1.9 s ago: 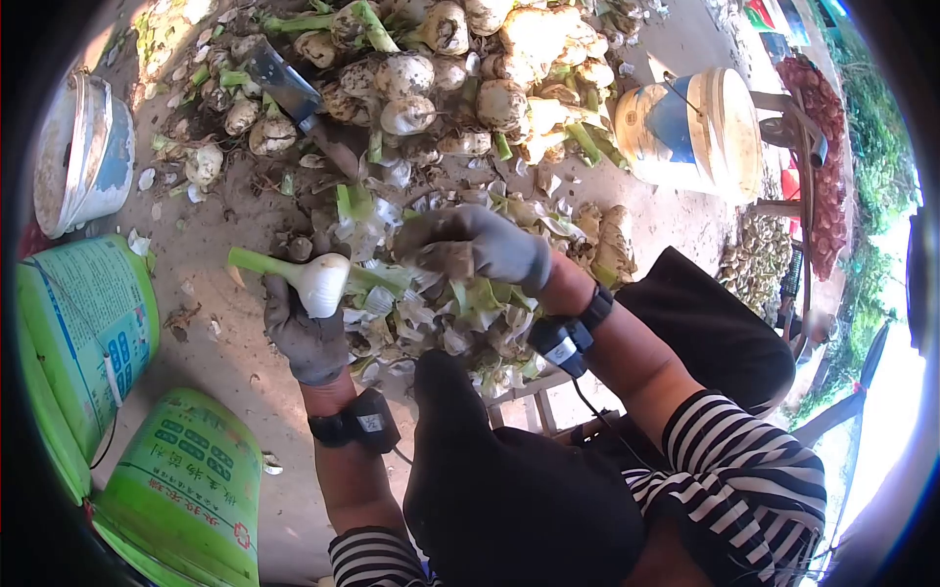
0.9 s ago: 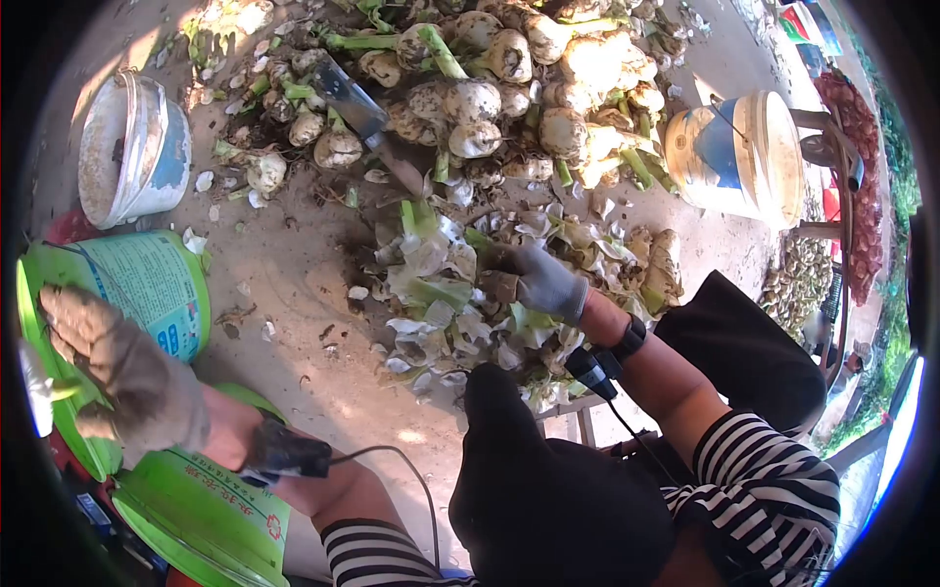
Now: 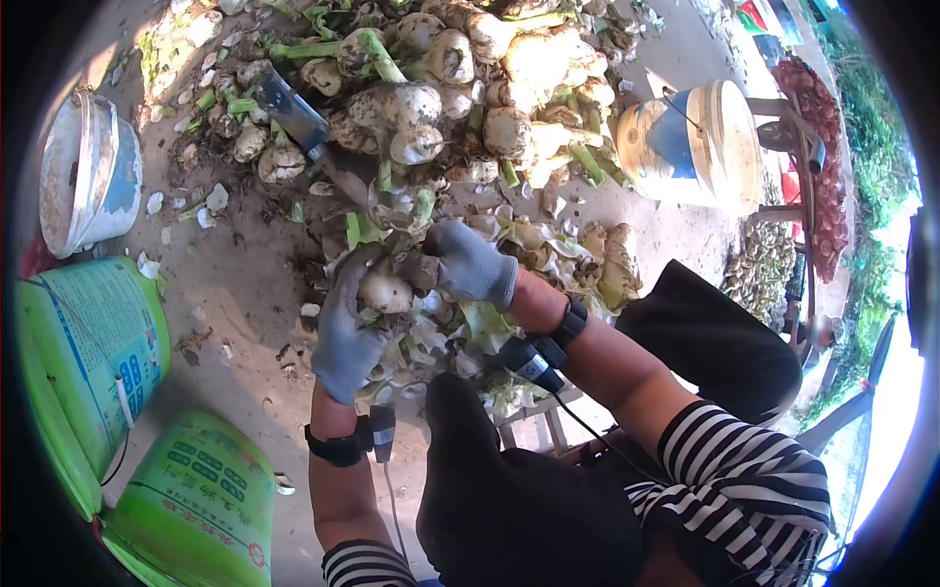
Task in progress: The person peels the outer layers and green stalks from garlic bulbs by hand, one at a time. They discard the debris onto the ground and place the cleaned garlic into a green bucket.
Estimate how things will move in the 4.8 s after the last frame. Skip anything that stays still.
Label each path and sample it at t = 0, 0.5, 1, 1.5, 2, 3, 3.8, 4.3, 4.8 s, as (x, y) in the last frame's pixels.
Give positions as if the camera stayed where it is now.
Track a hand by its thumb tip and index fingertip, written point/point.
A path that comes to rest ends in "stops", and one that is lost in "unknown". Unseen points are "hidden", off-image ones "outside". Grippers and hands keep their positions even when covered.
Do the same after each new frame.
garlic bulb with green stalk: (385, 289) (380, 275) (340, 274) (367, 303) (338, 304) (371, 304) hidden hidden hidden
garlic bulb with green stalk: (280, 161) (280, 161) (280, 161) (280, 161) (280, 161) (280, 161) (279, 158) (337, 272) (374, 302)
left hand: (410, 320)/(375, 249) (366, 290)/(370, 265) (315, 271)/(336, 254) (329, 291)/(346, 266) (293, 301)/(307, 266) (342, 324)/(337, 295) (261, 156)/(243, 141) (356, 282)/(326, 250) (363, 325)/(359, 271)
right hand: (404, 273)/(401, 259) (431, 292)/(413, 280) (456, 280)/(436, 266) (413, 301)/(410, 292) (398, 290)/(381, 265) (417, 276)/(414, 268) (404, 271)/(402, 257) (370, 253)/(365, 233) (415, 274)/(401, 268)

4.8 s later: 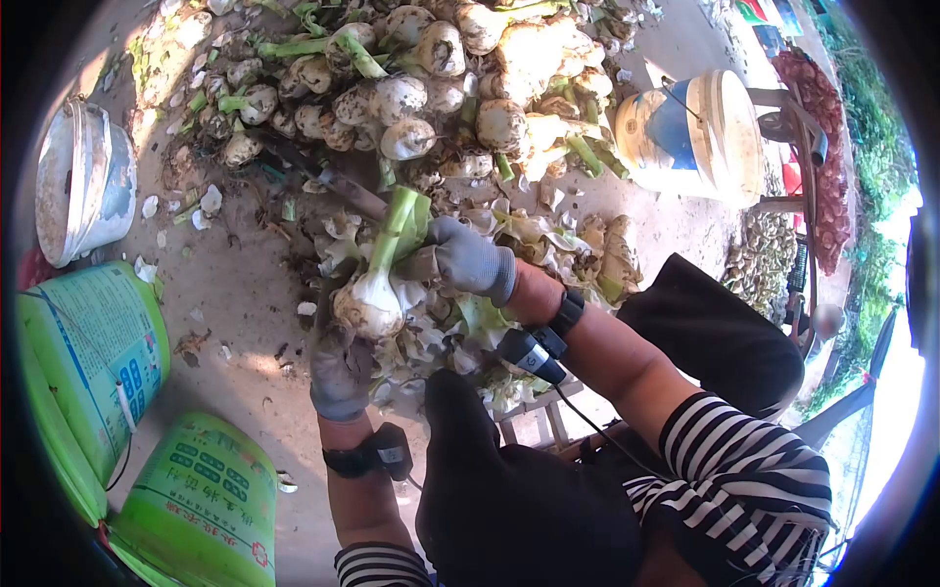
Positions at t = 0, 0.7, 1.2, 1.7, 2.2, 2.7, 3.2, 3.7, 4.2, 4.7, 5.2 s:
garlic bulb with green stalk: (369, 301) (319, 294) (338, 297) (388, 313) (329, 295) (350, 306) (335, 293) (58, 326) hidden hidden hidden
garlic bulb with green stalk: (407, 139) (407, 139) (407, 139) (407, 139) (407, 139) (407, 139) (407, 139) (407, 139) (369, 143) (393, 252) (385, 263)
left hand: (356, 326)/(352, 270) (297, 283)/(327, 267) (327, 292)/(317, 265) (316, 305)/(316, 271) (292, 292)/(319, 273) (313, 293)/(320, 273) (285, 294)/(307, 271) (93, 323)/(79, 285) (410, 165)/(370, 123) (410, 277)/(384, 221) (355, 259)/(355, 234)
right hand: (409, 272)/(395, 266) (432, 323)/(411, 308) (396, 308)/(400, 278) (440, 309)/(428, 306) (493, 293)/(460, 283) (409, 312)/(409, 312) (373, 308)/(374, 289) (453, 254)/(441, 242) (377, 135)/(389, 121) (416, 229)/(404, 228) (440, 267)/(425, 261)

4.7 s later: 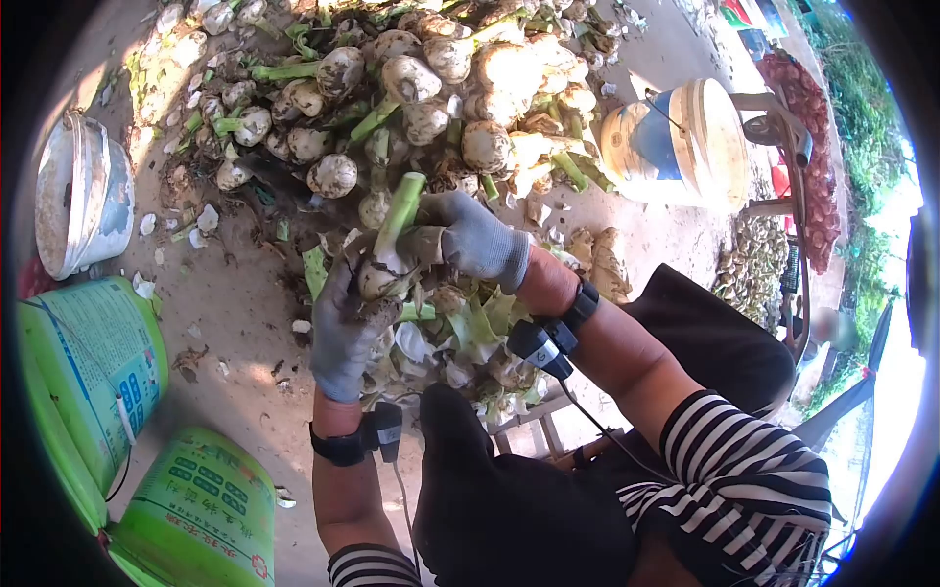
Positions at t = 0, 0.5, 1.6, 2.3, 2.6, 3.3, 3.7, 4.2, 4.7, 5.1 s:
garlic bulb with green stalk: (383, 270) (376, 280) (305, 304) hidden hidden hidden hidden hidden hidden hidden
garlic bulb with green stalk: (376, 207) (376, 207) (376, 207) (383, 203) (380, 202) (373, 306) (374, 325) (382, 316) (384, 317) (329, 320)
left hand: (400, 294)/(374, 241) (347, 278)/(348, 253) (282, 311)/(295, 285) (283, 256)/(286, 228) (339, 240)/(330, 214) (393, 332)/(369, 280) (355, 343)/(376, 303) (405, 337)/(386, 304) (362, 314)/(362, 294) (302, 312)/(315, 296)
right hand: (404, 249)/(394, 247) (429, 284)/(414, 278) (477, 259)/(456, 237) (374, 215)/(391, 201) (364, 216)/(386, 209) (403, 287)/(404, 287) (416, 322)/(414, 310) (429, 312)/(419, 299) (438, 303)/(421, 300) (464, 301)/(455, 297)

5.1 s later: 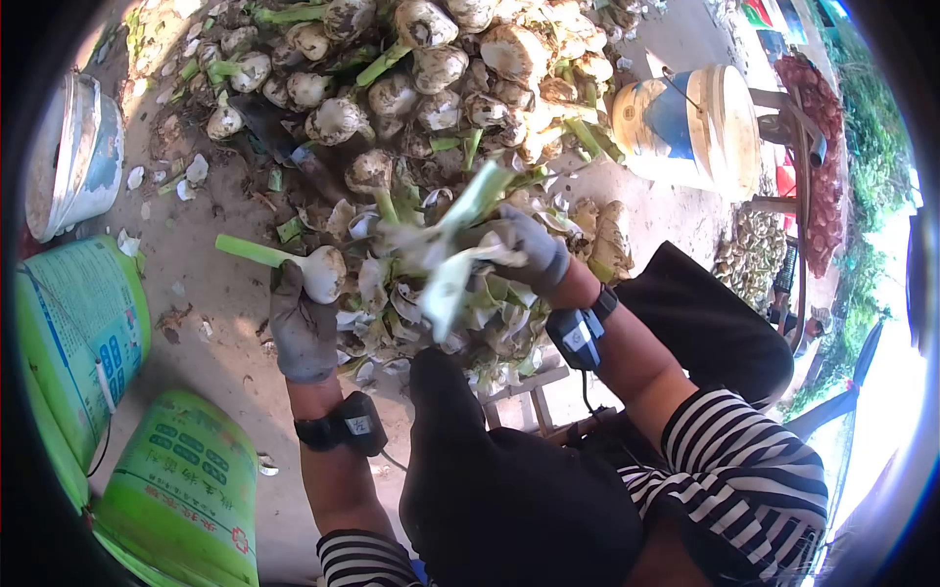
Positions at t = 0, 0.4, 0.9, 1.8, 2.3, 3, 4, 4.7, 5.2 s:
garlic bulb with green stalk: (319, 273) (348, 292) (306, 257) (320, 274) (351, 274) hidden hidden hidden hidden
garlic bulb with green stalk: (486, 195) (486, 195) (486, 195) (486, 195) (486, 195) (494, 187) (404, 243) (381, 259) (370, 260)
left hand: (290, 265)/(304, 248) (323, 283)/(327, 253) (265, 273)/(280, 241) (282, 299)/(295, 278) (297, 306)/(307, 281) (391, 253)/(375, 207) (363, 235)/(389, 215) (372, 243)/(364, 220) (341, 260)/(345, 229)
right hand: (466, 260)/(457, 255) (389, 284)/(397, 273) (421, 279)/(394, 245) (404, 250)/(391, 227) (392, 269)/(385, 258) (505, 185)/(505, 176) (456, 258)/(434, 246) (422, 258)/(424, 238) (451, 241)/(438, 228)

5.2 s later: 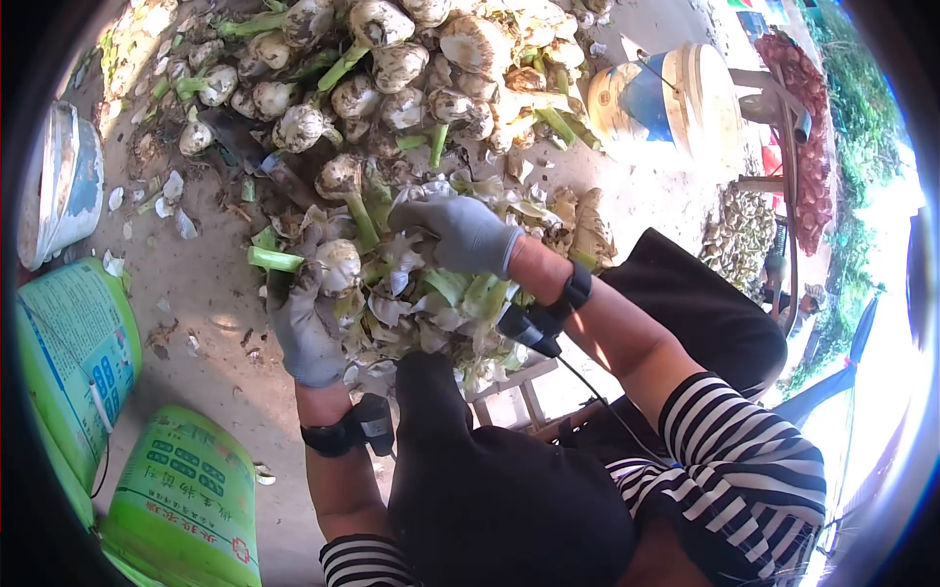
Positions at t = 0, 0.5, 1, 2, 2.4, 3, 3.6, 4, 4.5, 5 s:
garlic bulb with green stalk: (333, 266) (338, 285) (327, 272) (324, 274) (319, 254) (327, 253) (322, 278) (320, 272) hidden hidden
garlic bulb with green stalk: (339, 176) (339, 176) (339, 176) (339, 176) (339, 176) (339, 176) (339, 176) (339, 176) (339, 176) (348, 246)
left hand: (308, 267)/(312, 236) (297, 291)/(302, 263) (307, 271)/(291, 239) (282, 283)/(288, 248) (285, 285)/(287, 254) (305, 294)/(298, 268) (297, 310)/(289, 279) (295, 305)/(289, 276) (153, 549)/(95, 490) (368, 266)/(325, 219)
right hand: (420, 240)/(407, 227) (396, 247)/(392, 237) (363, 267)/(348, 241) (349, 241)/(340, 232) (362, 235)/(360, 221) (363, 264)/(365, 260) (366, 245)/(377, 241) (361, 275)/(363, 269) (393, 196)/(378, 186) (351, 218)/(345, 194)

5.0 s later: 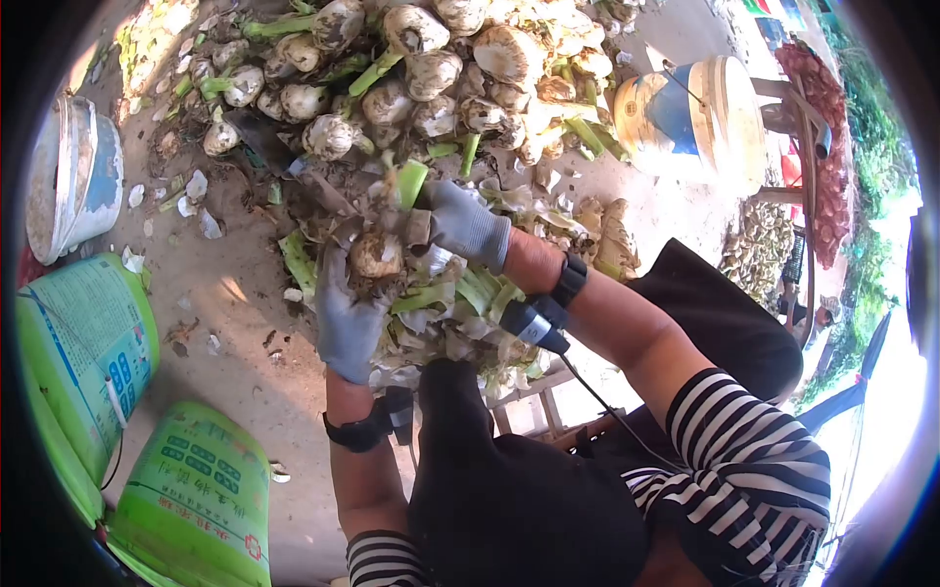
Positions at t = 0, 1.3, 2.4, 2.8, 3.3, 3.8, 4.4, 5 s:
garlic bulb with green stalk: (378, 252) (381, 278) (366, 289) (349, 299) (310, 321) (335, 268) (310, 281) hidden
left hand: (400, 275)/(357, 227) (373, 274)/(367, 241) (341, 286)/(335, 257) (299, 298)/(309, 267) (253, 321)/(279, 298) (305, 288)/(312, 263) (266, 327)/(269, 274) (341, 159)/(352, 120)
right hand: (384, 226)/(377, 202) (440, 281)/(426, 277) (400, 285)/(405, 273) (405, 272)/(399, 257) (436, 250)/(431, 249) (457, 189)/(424, 169) (400, 258)/(380, 226) (402, 216)/(388, 198)

